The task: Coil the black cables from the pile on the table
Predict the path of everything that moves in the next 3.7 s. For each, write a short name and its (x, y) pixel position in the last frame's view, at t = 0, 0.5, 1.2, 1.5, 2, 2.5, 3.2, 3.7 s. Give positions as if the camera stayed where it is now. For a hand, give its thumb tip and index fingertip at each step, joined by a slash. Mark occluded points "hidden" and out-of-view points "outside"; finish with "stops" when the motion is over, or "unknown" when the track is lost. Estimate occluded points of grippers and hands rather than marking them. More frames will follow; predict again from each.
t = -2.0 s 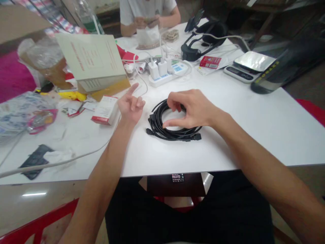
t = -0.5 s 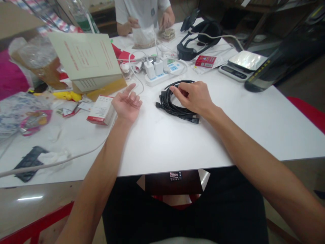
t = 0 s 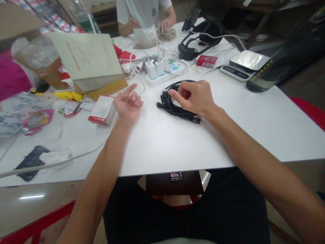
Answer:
black cable: (182, 102) (185, 101) (186, 94) (185, 94) (186, 94) (186, 93) (187, 93) (193, 81)
right hand: (169, 91)/(180, 98) (162, 122)/(169, 101) (172, 108)/(170, 97) (172, 108)/(170, 96) (172, 108)/(171, 93) (173, 107)/(171, 93) (170, 107)/(174, 98) (179, 94)/(184, 90)

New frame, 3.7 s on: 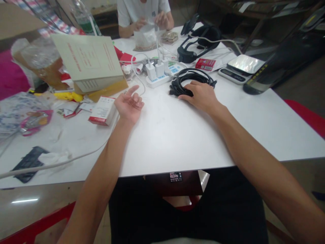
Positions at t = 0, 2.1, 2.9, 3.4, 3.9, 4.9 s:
black cable: hidden (172, 109) (187, 111) (181, 113) (183, 113) (178, 122)
left hand: (130, 90)/(136, 83) (186, 138)/(193, 126) (178, 139)/(190, 129) (177, 142)/(184, 137) (168, 110)/(166, 115) (163, 113)/(166, 111)
right hand: (178, 96)/(184, 92) (228, 72)/(218, 89) unknown

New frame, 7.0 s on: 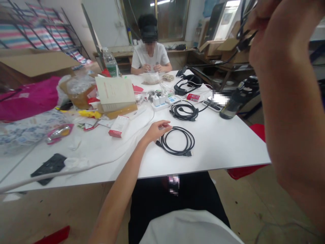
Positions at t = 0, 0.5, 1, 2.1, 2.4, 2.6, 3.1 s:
black cable: hidden (197, 69) (190, 84) (180, 115) (178, 137) (178, 139) (179, 140)
left hand: (172, 127)/(171, 124) (166, 120)/(165, 117) (168, 125)/(167, 122) (163, 118)/(162, 117) (162, 117)/(163, 118) (164, 118)/(165, 120) (142, 174)/(150, 165)

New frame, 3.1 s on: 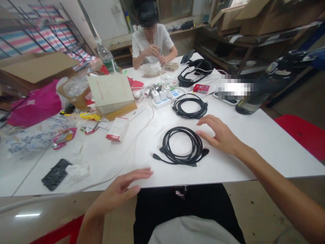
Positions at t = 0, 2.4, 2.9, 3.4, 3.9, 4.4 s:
right hand: (197, 134)/(197, 127) (189, 122)/(188, 115) (190, 122)/(188, 115) (190, 122)/(189, 113) (190, 120)/(190, 117) (190, 122)/(190, 117)

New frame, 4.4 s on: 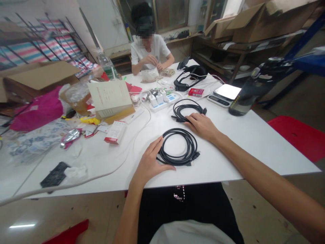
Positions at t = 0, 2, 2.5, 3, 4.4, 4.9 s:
black cable: (188, 110) (211, 72) (208, 68) (204, 60) (173, 142) (174, 142)
left hand: (175, 168)/(166, 138) (172, 177)/(171, 170) unknown
right hand: (185, 124)/(185, 119) (255, 10)/(231, 51) unknown

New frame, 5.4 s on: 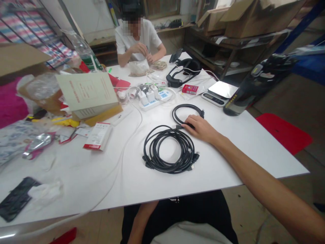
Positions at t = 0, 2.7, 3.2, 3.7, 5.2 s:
black cable: (187, 116) hidden (200, 67) (189, 91) (168, 152)

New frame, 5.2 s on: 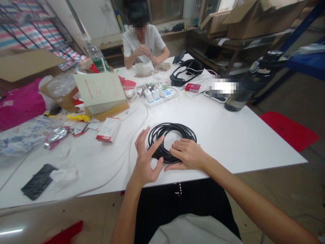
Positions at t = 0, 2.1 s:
left hand: (163, 157)/(164, 139) (175, 171)/(168, 144)

